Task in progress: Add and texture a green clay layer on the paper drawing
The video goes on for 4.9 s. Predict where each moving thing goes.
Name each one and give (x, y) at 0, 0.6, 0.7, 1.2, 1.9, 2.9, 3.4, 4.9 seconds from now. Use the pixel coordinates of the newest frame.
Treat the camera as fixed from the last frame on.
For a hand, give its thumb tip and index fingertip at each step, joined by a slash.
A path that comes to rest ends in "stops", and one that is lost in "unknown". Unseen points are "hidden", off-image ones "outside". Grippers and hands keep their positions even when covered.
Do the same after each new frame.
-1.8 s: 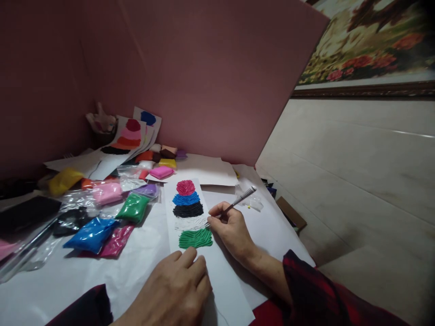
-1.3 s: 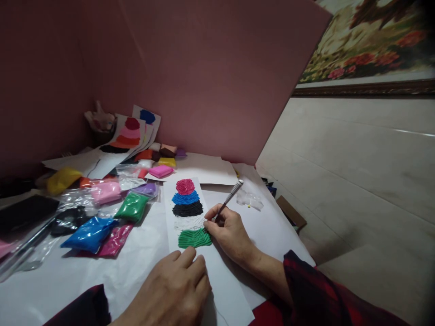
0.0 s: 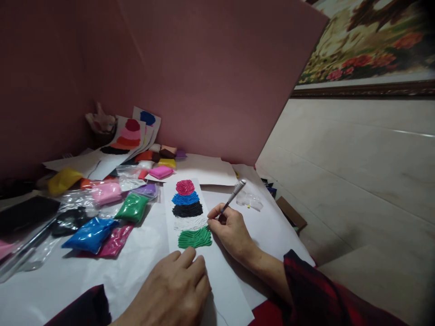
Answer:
right hand: (211, 220)/(210, 220) (213, 216)/(213, 215) (212, 218)/(213, 216) (212, 227)/(210, 224) (212, 229)/(210, 228) (215, 223)/(214, 220) (212, 226)/(212, 223) (215, 231)/(211, 229)

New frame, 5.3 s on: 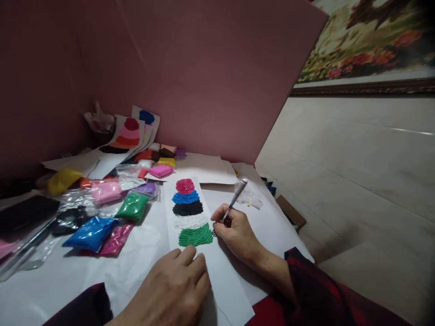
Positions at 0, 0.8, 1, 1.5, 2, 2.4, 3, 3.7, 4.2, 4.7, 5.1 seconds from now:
metal fork with a pale handle: (230, 208) (245, 211) (241, 262) (158, 213) (176, 214) (180, 216) (181, 215) (178, 215) (166, 212) (178, 215) (177, 214)
left hand: (200, 282)/(200, 294) (204, 258)/(213, 261) (210, 260)/(218, 251) (179, 218)/(183, 229) (193, 217)/(191, 232) (197, 219)/(197, 232) (194, 219)/(195, 230) (190, 220)/(192, 229) (188, 219)/(186, 227) (191, 221)/(192, 231) (189, 220)/(190, 228)
right hand: (217, 225)/(214, 222) (219, 217)/(216, 203) (209, 251)/(217, 207) (211, 225)/(208, 213) (211, 218)/(208, 223) (211, 218)/(208, 223) (210, 222)/(208, 231) stops

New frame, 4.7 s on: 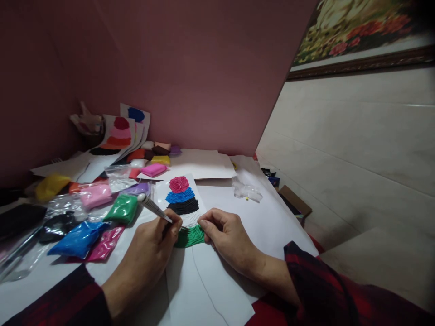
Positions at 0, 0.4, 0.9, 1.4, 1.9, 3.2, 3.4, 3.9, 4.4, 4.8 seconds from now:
metal fork with a pale handle: (164, 216) (162, 216) (159, 216) (155, 214) (153, 216) (153, 213) (153, 213) (151, 213) (152, 212) (143, 211)
left hand: (178, 222)/(180, 232) (176, 221)/(179, 229) (172, 221)/(177, 227) (170, 219)/(174, 224) (170, 220)/(175, 220) (165, 221)/(171, 225) (163, 220)/(170, 223) (167, 218)/(171, 219) (164, 219)/(170, 220) (160, 217)/(165, 215)

